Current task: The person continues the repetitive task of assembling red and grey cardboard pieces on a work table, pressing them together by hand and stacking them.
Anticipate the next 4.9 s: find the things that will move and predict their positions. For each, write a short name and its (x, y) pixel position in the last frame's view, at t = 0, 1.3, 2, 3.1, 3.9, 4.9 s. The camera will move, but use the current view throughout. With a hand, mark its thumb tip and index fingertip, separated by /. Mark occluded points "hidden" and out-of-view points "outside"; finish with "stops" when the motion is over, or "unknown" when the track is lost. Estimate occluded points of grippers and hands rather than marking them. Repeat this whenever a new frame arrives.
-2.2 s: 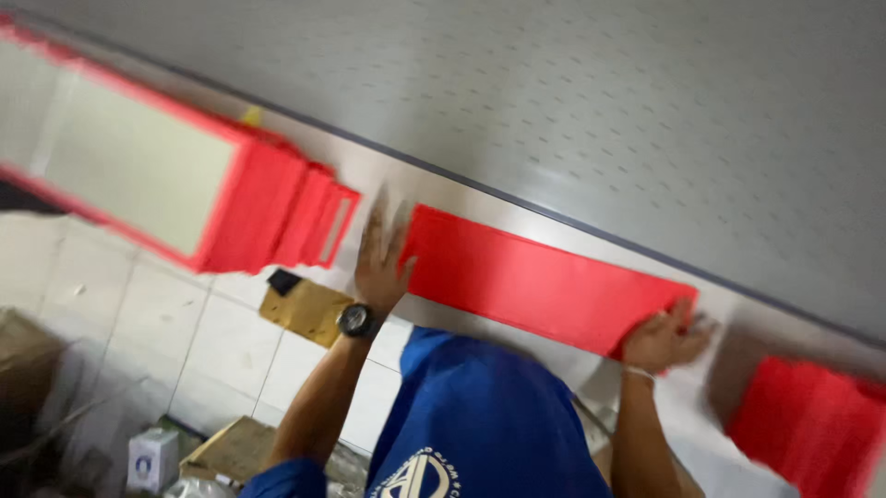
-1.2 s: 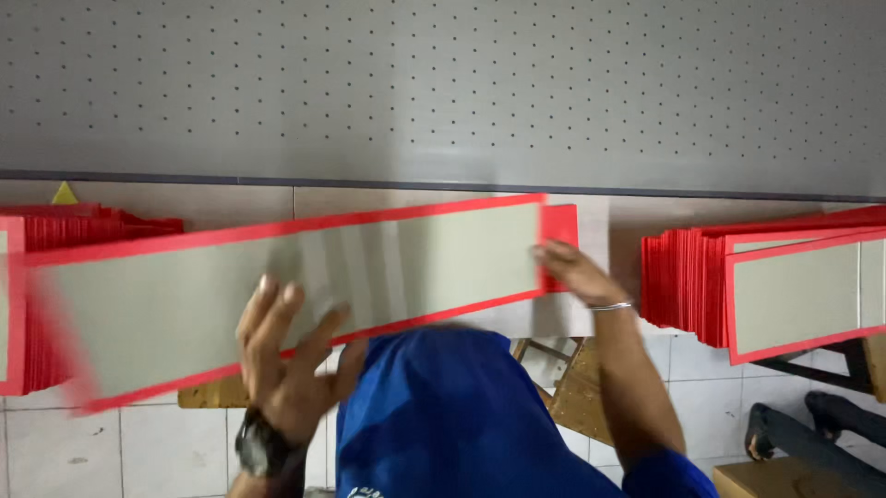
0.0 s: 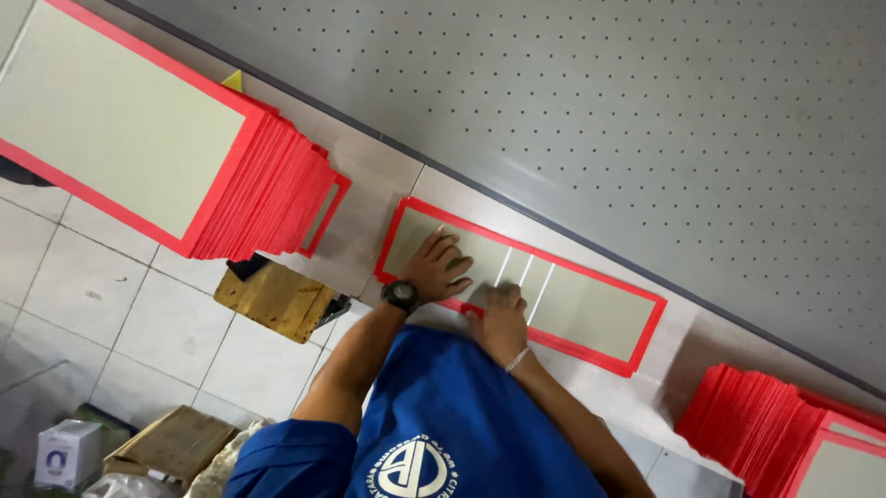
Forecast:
left hand: (479, 286)/(476, 267) (438, 223)/(390, 206) (388, 227)/(391, 231) (483, 290)/(483, 245) (415, 256)/(401, 225) (407, 258)/(397, 227)
right hand: (467, 319)/(489, 297) (639, 301)/(671, 321) (718, 376)/(684, 357) (486, 318)/(526, 288) (449, 299)/(444, 267) (442, 290)/(440, 268)

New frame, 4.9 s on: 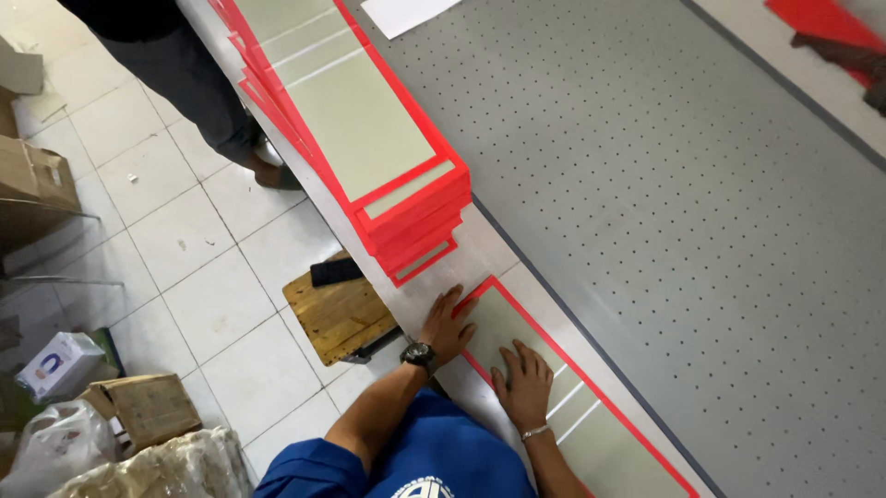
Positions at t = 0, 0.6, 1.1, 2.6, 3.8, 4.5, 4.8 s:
red sheet with white back: (408, 11) (408, 11) (408, 11) (675, 45) (587, 390) (578, 382) (567, 378)
left hand: (476, 331)/(480, 301) (474, 332)/(477, 304) (481, 296)/(478, 277) (663, 137)/(692, 99) (492, 282)/(472, 267) stops
right hand: (493, 373)/(500, 353) (494, 374)/(501, 353) (495, 370)/(503, 355) (614, 320)/(635, 309) outside outside (664, 494)/(683, 489)

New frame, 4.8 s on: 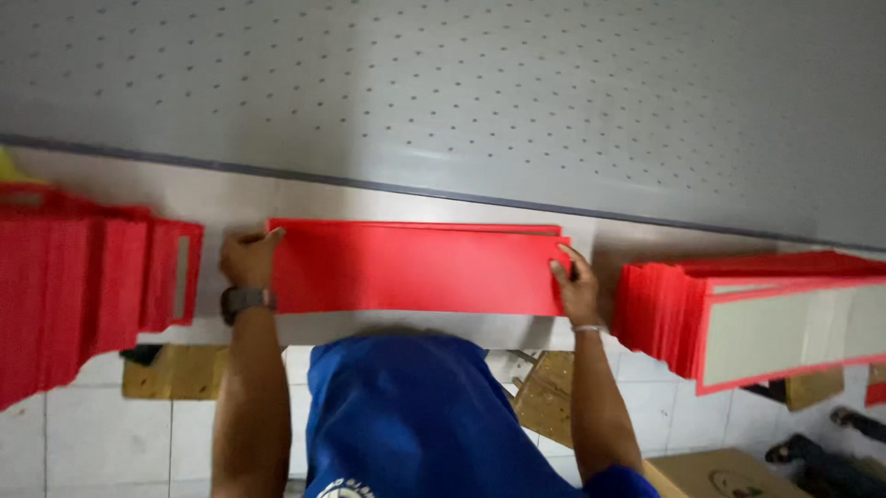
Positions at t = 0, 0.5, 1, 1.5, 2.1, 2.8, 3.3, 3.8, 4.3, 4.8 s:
grey board with red border: outside outside outside outside outside (367, 264) (415, 258) (419, 251) stops
left hand: (286, 230)/(261, 236) (289, 234)/(260, 237) (478, 261)/(464, 218) (335, 252)/(301, 221) (21, 343)/outside (346, 380)/(325, 340) (350, 278)/(331, 242) (356, 272)/(330, 240) (298, 248)/(254, 237) (327, 248)/(276, 231)
right hand: (553, 264)/(562, 246) (545, 253)/(554, 236) (515, 249)/(546, 235) (480, 257)/(502, 231) (346, 256)/(346, 229) (542, 255)/(533, 238) (541, 252)/(565, 242) (388, 283)/(415, 244) (518, 233)/(559, 217) (438, 251)/(461, 224)

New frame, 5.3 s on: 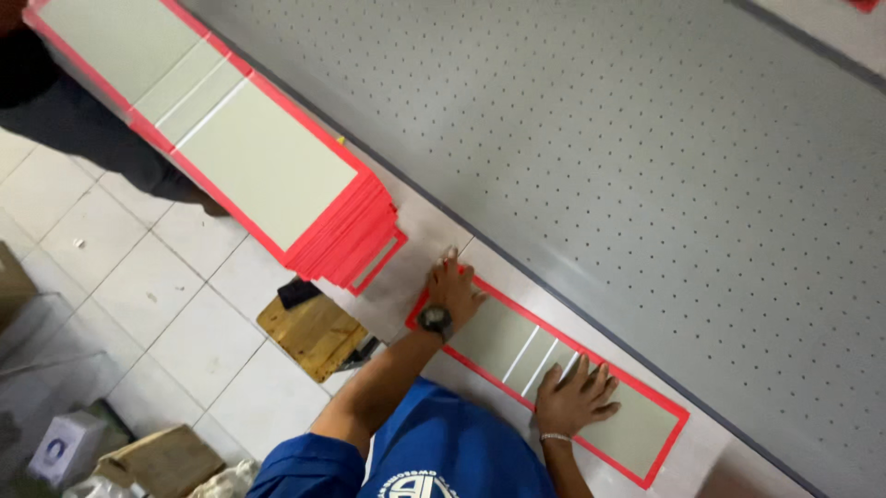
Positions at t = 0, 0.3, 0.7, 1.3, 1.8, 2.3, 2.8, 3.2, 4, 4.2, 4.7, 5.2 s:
left hand: (491, 300)/(472, 273) (486, 327)/(480, 293) (449, 311)/(439, 276) (448, 313)/(439, 279) (449, 314)/(441, 280) (449, 314)/(440, 281) (448, 313)/(439, 281) (447, 313)/(438, 282) (448, 313)/(439, 281) (448, 313)/(439, 280) (444, 313)/(437, 280) (449, 217)/(445, 196)
right hand: (563, 369)/(588, 363) (551, 365)/(566, 354) (455, 343)/(460, 316) (458, 341)/(463, 317) (459, 343)/(464, 317) (458, 343)/(464, 317) (457, 343)/(463, 317) (457, 343)/(463, 317) (457, 342)/(462, 317) (457, 341)/(462, 317) (578, 240)/(618, 229) (578, 265)/(593, 255)

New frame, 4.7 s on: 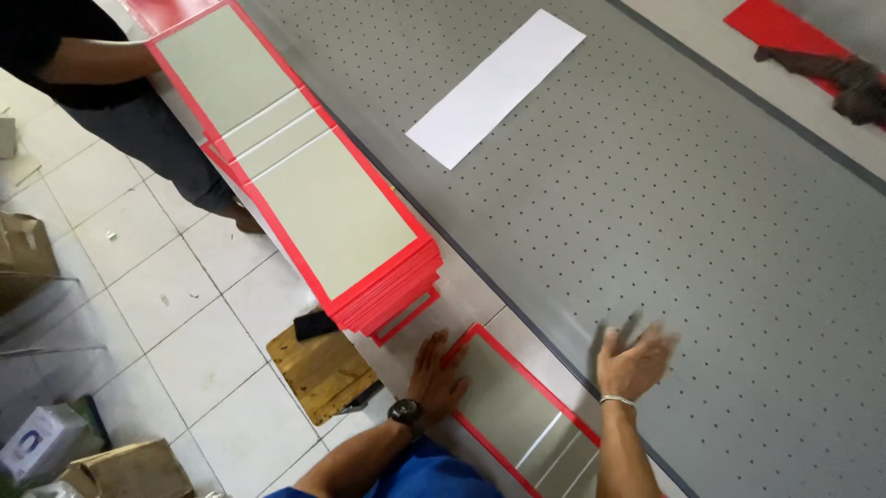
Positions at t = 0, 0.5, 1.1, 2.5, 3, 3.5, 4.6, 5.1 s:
red sheet with white back: (496, 89) (496, 89) (553, 106) outside (605, 489) (596, 479) (599, 469) (599, 469)
left hand: (468, 384)/(466, 347) (488, 287)/(488, 266) (487, 218)/(497, 181) (483, 354)/(463, 326) (477, 351)/(461, 336) (482, 345)/(470, 335) outside (494, 386)/(483, 345)
right hand: (616, 331)/(661, 328) (613, 356)/(630, 348) (541, 434)/(555, 420) outside outside outside outside outside

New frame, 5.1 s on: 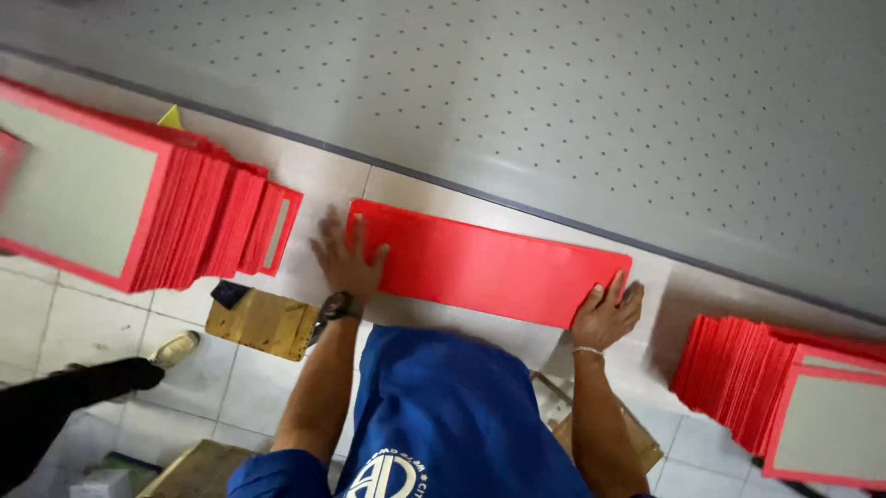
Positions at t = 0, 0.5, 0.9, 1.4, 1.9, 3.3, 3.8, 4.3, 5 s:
red sheet with white back: (489, 267) (472, 278) (474, 275) (499, 182) (515, 13) (737, 78) stops
grey board with red border: (69, 187) (69, 187) (69, 187) (69, 187) (69, 187) (477, 235) (510, 281) (467, 302) (467, 302)
left hand: (390, 247)/(356, 216) (363, 232)/(341, 229) (361, 247)/(343, 245) (389, 227)/(389, 227) (469, 92)/(468, 115) (322, 302)/(322, 301) (416, 270)/(406, 244) (418, 271)/(415, 257) (268, 141)/(234, 86)
right hand: (603, 289)/(627, 273) (615, 263)/(632, 283) (637, 262)/(635, 270) (665, 109)/(688, 122) (554, 168)/(567, 170) (673, 289)/(678, 260) (637, 303)/(658, 291) (514, 315)/(527, 287) (551, 328)/(571, 306)

